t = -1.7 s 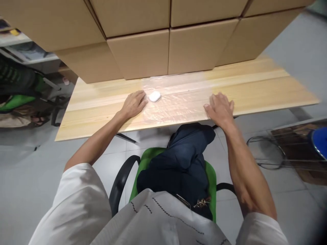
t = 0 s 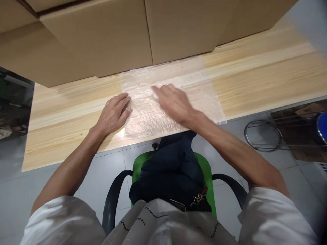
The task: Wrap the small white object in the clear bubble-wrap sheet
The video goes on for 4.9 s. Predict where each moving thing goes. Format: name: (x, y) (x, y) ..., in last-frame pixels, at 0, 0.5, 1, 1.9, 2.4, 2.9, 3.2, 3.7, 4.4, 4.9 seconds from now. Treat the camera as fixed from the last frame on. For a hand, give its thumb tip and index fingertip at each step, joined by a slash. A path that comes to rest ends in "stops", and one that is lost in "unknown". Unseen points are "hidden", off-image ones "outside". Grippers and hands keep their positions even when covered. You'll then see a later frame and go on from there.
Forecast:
small white earbud case: (156, 95) (179, 89) (194, 87) (197, 86) (156, 113) (195, 104) (213, 104) (171, 119) (220, 109) (191, 106)
left hand: (131, 109)/(134, 97) (131, 110)/(134, 97) (130, 109)/(134, 97) (131, 109)/(134, 98) (132, 109)/(133, 98) (132, 108)/(132, 99) (133, 109)/(131, 93) (148, 131)/(148, 109) (146, 135)/(146, 113) (161, 127)/(164, 94)
right hand: (170, 93)/(161, 84) (178, 91)/(177, 89) (199, 79)/(194, 81) (192, 91)/(192, 72) (157, 117)/(148, 104) (192, 109)/(189, 96) (206, 108)/(205, 95) (169, 124)/(164, 112) (215, 113)/(214, 99) (196, 96)/(184, 97)

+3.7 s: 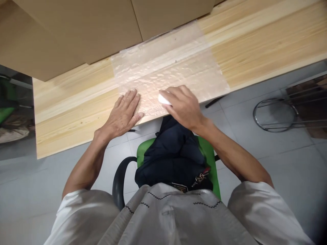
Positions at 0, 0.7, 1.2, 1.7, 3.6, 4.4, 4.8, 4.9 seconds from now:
small white earbud case: (165, 99) (217, 82) (179, 77) (148, 78) (142, 79) stops
left hand: (143, 115)/(141, 93) (142, 119)/(140, 98) (151, 105)/(152, 70) (153, 90)/(152, 73) (146, 81)/(146, 84) (148, 87)/(145, 85) (147, 81)/(145, 80) (144, 76)/(145, 80)
right hand: (163, 106)/(157, 93) (212, 88)/(211, 71) (182, 62)/(174, 71) (138, 50)/(147, 71) (138, 74)/(146, 79) (143, 58)/(154, 78) (144, 60)/(150, 77) (144, 62)/(149, 77)

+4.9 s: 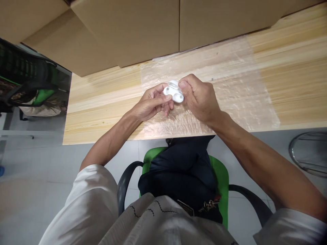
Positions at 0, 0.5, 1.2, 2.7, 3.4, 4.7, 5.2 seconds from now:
left hand: (176, 94)/(173, 94) (176, 94)/(172, 95) (173, 90)/(172, 86) (177, 95)/(174, 98) (176, 94)/(169, 99) (176, 87)/(172, 95) (177, 83)/(173, 92)
right hand: (180, 80)/(179, 92) (175, 83)/(179, 92) (173, 88)/(175, 90) (171, 89)/(179, 96) (170, 89)/(172, 93) (172, 80)/(170, 85) (172, 86)/(167, 84)

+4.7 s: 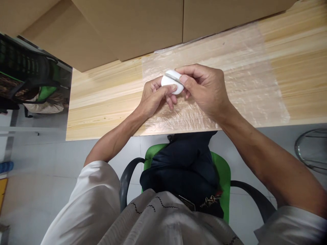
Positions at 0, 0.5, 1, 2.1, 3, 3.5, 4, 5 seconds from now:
small white earbud case: (172, 82) (172, 82) (178, 83) (196, 99) (174, 105) (176, 108) (176, 110) hidden
clear bubble-wrap sheet: (206, 78) (206, 78) (206, 78) (216, 87) (194, 94) (200, 92) (200, 92) (202, 87)
left hand: (178, 80)/(174, 89) (179, 76)/(175, 86) (166, 63)/(171, 83) (162, 111)/(163, 106) (164, 131)/(162, 119) (167, 124)/(169, 118) (169, 124)/(173, 121) (174, 108)/(180, 101)
right hand: (175, 71)/(172, 77) (175, 79)/(169, 77) (174, 92)/(171, 73) (194, 106)/(190, 91) (173, 111)/(175, 98) (176, 115)/(176, 100) (177, 118)/(175, 102) unknown

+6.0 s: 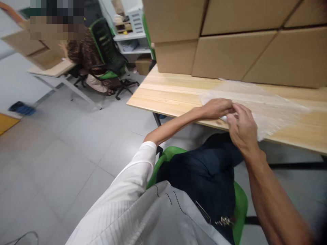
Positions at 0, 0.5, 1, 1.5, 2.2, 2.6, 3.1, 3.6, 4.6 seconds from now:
small white earbud case: (225, 118) (224, 114) (220, 110) (223, 112) (230, 115) (230, 115) (230, 115) (233, 116) (236, 118)
left hand: (233, 109)/(232, 113) (231, 107)/(222, 109) (213, 97)/(208, 100) (222, 108)/(222, 101) (223, 120)/(226, 110) (220, 120)/(226, 110) (216, 119)/(229, 112) (222, 119)/(229, 110) (228, 122)/(234, 116)
right hand: (225, 116)/(228, 103) (221, 118)/(231, 104) (219, 119)/(228, 108) (220, 118)/(227, 108) (234, 125)/(238, 114) (233, 129)/(239, 115) (234, 126)/(238, 114) (227, 126)/(233, 111) (229, 123)/(234, 111)

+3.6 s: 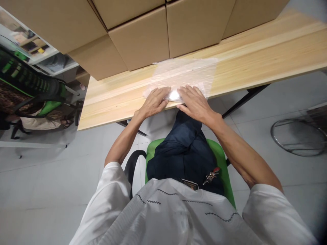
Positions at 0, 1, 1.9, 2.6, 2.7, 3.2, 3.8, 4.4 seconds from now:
small white earbud case: (174, 95) (177, 95) (178, 97) (176, 98) (176, 97) (176, 96) (177, 91) (178, 89)
left hand: (169, 101)/(172, 90) (175, 101)/(178, 93) (175, 102)/(177, 95) (175, 102)/(178, 94) (175, 102)/(177, 93) (177, 101)/(177, 93) (178, 94)/(177, 93) (174, 86)/(177, 85)
right hand: (175, 105)/(174, 89) (175, 101)/(175, 90) (173, 104)/(174, 94) (178, 104)/(172, 95) (177, 102)/(171, 94) (177, 99)/(172, 94) (179, 91)/(177, 89) (182, 84)/(179, 87)

